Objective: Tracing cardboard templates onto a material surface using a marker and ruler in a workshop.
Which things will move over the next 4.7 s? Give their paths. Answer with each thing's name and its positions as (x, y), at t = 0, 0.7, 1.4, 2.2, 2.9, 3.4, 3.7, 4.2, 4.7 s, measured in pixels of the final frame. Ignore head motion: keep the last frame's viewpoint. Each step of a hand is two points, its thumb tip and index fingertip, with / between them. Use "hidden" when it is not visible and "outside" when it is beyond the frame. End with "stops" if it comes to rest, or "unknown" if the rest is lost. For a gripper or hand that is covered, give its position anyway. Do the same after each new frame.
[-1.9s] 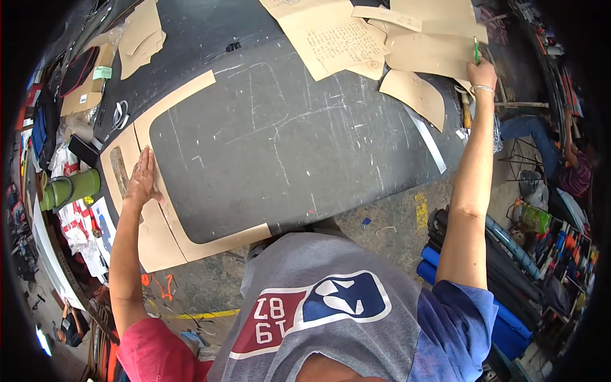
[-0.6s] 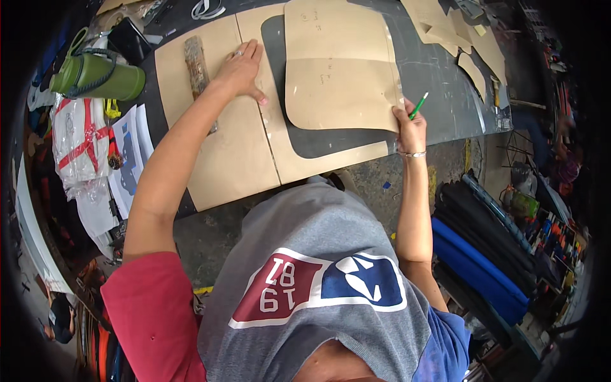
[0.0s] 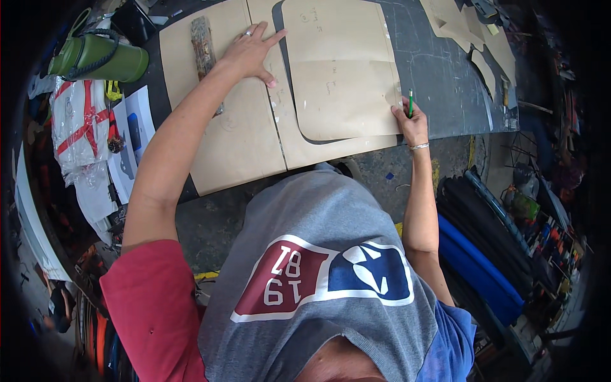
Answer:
green pencil: (411, 104) (401, 97) (401, 96) (399, 95) (398, 93) (400, 92) (402, 92) (473, 93) (502, 86)
left hand: (267, 82)/(289, 29) (268, 80)/(286, 28) (277, 81)/(293, 27) (283, 72)/(285, 30) (292, 75)/(283, 26) (289, 74)/(288, 25) (280, 81)/(281, 27) (265, 89)/(267, 30) (250, 101)/(251, 39)
right hand: (395, 107)/(399, 98) (392, 101)/(397, 88) (394, 104)/(399, 83) (387, 104)/(397, 83) (386, 102)/(396, 83) (387, 103)/(398, 85) (396, 98)/(404, 87) (467, 90)/(466, 88) (502, 87)/(506, 87)

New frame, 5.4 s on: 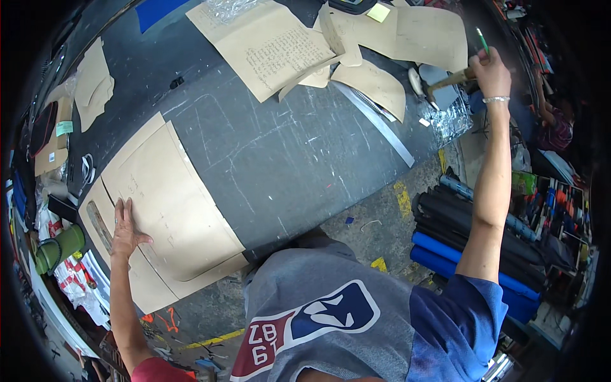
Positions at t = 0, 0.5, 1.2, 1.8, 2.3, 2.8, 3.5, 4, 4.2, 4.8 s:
green pencil: (483, 42) (459, 91) (221, 109) (140, 141) (159, 152) (362, 161) (394, 60) (423, 22) (422, 59) (412, 39)
wooden-handled hammer: (451, 81) (404, 145) (177, 166) (134, 182) (126, 187) stops
large rectangular cardboard template with punched holes: (418, 33) (418, 33) (418, 33) (418, 33) (418, 33) (418, 33) (418, 33) (432, 26) (408, 34) (402, 23)
right hand: (476, 55)/(485, 55) (444, 112)/(454, 115) (200, 127)/(217, 117) (131, 154)/(152, 152) (156, 166)/(172, 161) (354, 165)/(349, 164) (398, 52)/(396, 45) (416, 15)/(421, 6) (413, 51)/(399, 52) (397, 32)/(403, 33)

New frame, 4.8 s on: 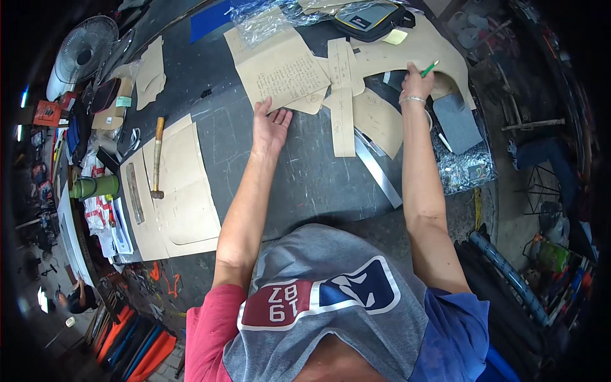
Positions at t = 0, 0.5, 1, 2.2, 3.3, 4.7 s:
green pencil: (428, 70) (506, 110) (352, 167) (322, 180) stops
large rectangular cardboard template with punched holes: (418, 52) (416, 64) (291, 146) (261, 180) (262, 189) (264, 177)
left hand: (272, 97)/(273, 102) (321, 66)/(326, 66) (257, 147)/(263, 136) (218, 152)/(213, 144) (268, 172)/(259, 149) unknown
right hand: (411, 62)/(419, 63) (470, 88)/(477, 70) (341, 172)/(346, 156) (314, 194)/(323, 174) (309, 198)/(317, 176) (312, 199)/(320, 178)

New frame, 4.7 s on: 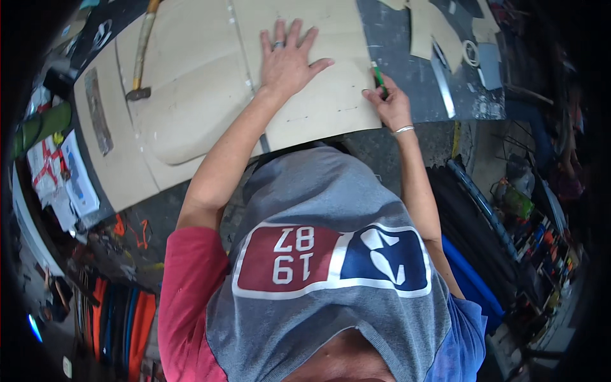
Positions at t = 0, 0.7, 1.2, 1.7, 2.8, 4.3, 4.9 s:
green pencil: (379, 79) (445, 76) (440, 71) (476, 113) (390, 95) (469, 65) (468, 74)
large rectangular cardboard template with punched holes: (307, 63) (310, 28) stops
long steel ruler: (442, 84) (430, 65) (424, 61) (452, 80) (254, 47) stops
right hand: (366, 94)/(375, 72) (429, 82)/(445, 82) (425, 80)/(437, 79) (469, 107)/(470, 121) (380, 100)/(379, 99) (470, 69)/(472, 65) (470, 75)/(469, 70)

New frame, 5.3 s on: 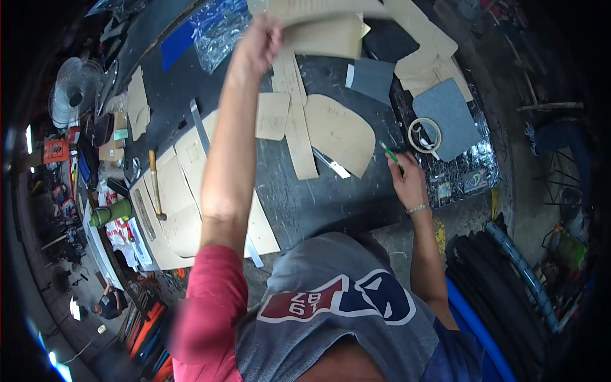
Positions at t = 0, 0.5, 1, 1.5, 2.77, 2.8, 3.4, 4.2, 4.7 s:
green pencil: (390, 155) (385, 142) (386, 129) (315, 62) (324, 91) (330, 85) (390, 178) (451, 154) (451, 154)
cardboard sheet with handwritten notes: (320, 27) (278, 18) (298, 35) (298, 35) hidden hidden hidden hidden hidden
half-round cardboard template: (341, 133) (341, 133) (334, 132) (291, 80) (253, 186) (255, 188) (265, 189) (274, 191) (278, 197)
long cardboard strip: (295, 117) (295, 117) (295, 117) (265, 80) (255, 100) (255, 100) (255, 100) (255, 100) hidden
small rounded rectangular cardboard piece: (272, 116) (272, 116) (274, 110) (251, 103) (242, 89) (242, 89) (242, 89) (242, 89) hidden
utility knife with red end: (332, 164) (332, 164) (332, 164) (332, 164) (319, 99) (324, 92) (354, 99) stops
left hand: (269, 16)/(281, 23) (269, 32)/(277, 35) (292, 115)/(255, 96) (312, 136)/(289, 90) (244, 190)/(245, 186) (249, 192)/(250, 188) (260, 194)/(258, 197) (266, 197)/(243, 180) (270, 199)/(255, 183)
right hand: (397, 162)/(393, 155) (380, 152)/(382, 142) (375, 138)/(375, 136) (307, 76)/(313, 78) (334, 110)/(335, 97) (342, 102)/(344, 89) (415, 183)/(396, 162) (409, 181)/(425, 163) (436, 150)/(444, 142)

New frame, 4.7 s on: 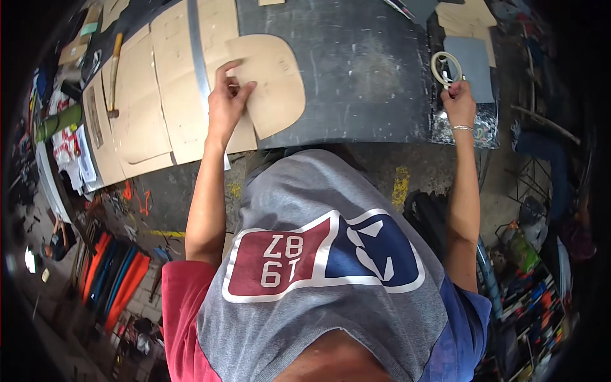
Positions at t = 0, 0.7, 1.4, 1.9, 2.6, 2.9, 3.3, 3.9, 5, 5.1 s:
half-round cardboard template: (268, 83) (285, 90) (286, 92) (287, 90) (289, 93) (289, 93) (289, 93) (289, 93) (344, 91) (347, 91)
white marker pen: (446, 80) (382, 144) (299, 120) (298, 115) (265, 39) (280, 39) (316, 52) (323, 126) (380, 124) (375, 120)
left hand: (257, 84)/(243, 63) (274, 90)/(273, 64) (274, 93)/(273, 61) (276, 91)/(271, 58) (277, 89)/(268, 56) (278, 89)/(267, 54) (276, 87)/(269, 53) (273, 94)/(263, 52) (321, 72)/(329, 49) (322, 72)/(329, 49)
right hand: (446, 90)/(456, 86) (388, 144)/(393, 140) (306, 120)/(306, 108) (306, 115)/(304, 103) (268, 38)/(270, 31) (285, 40)/(288, 32) (319, 53)/(325, 46) (327, 122)/(334, 117) (381, 126)/(383, 124) (376, 129)/(377, 119)

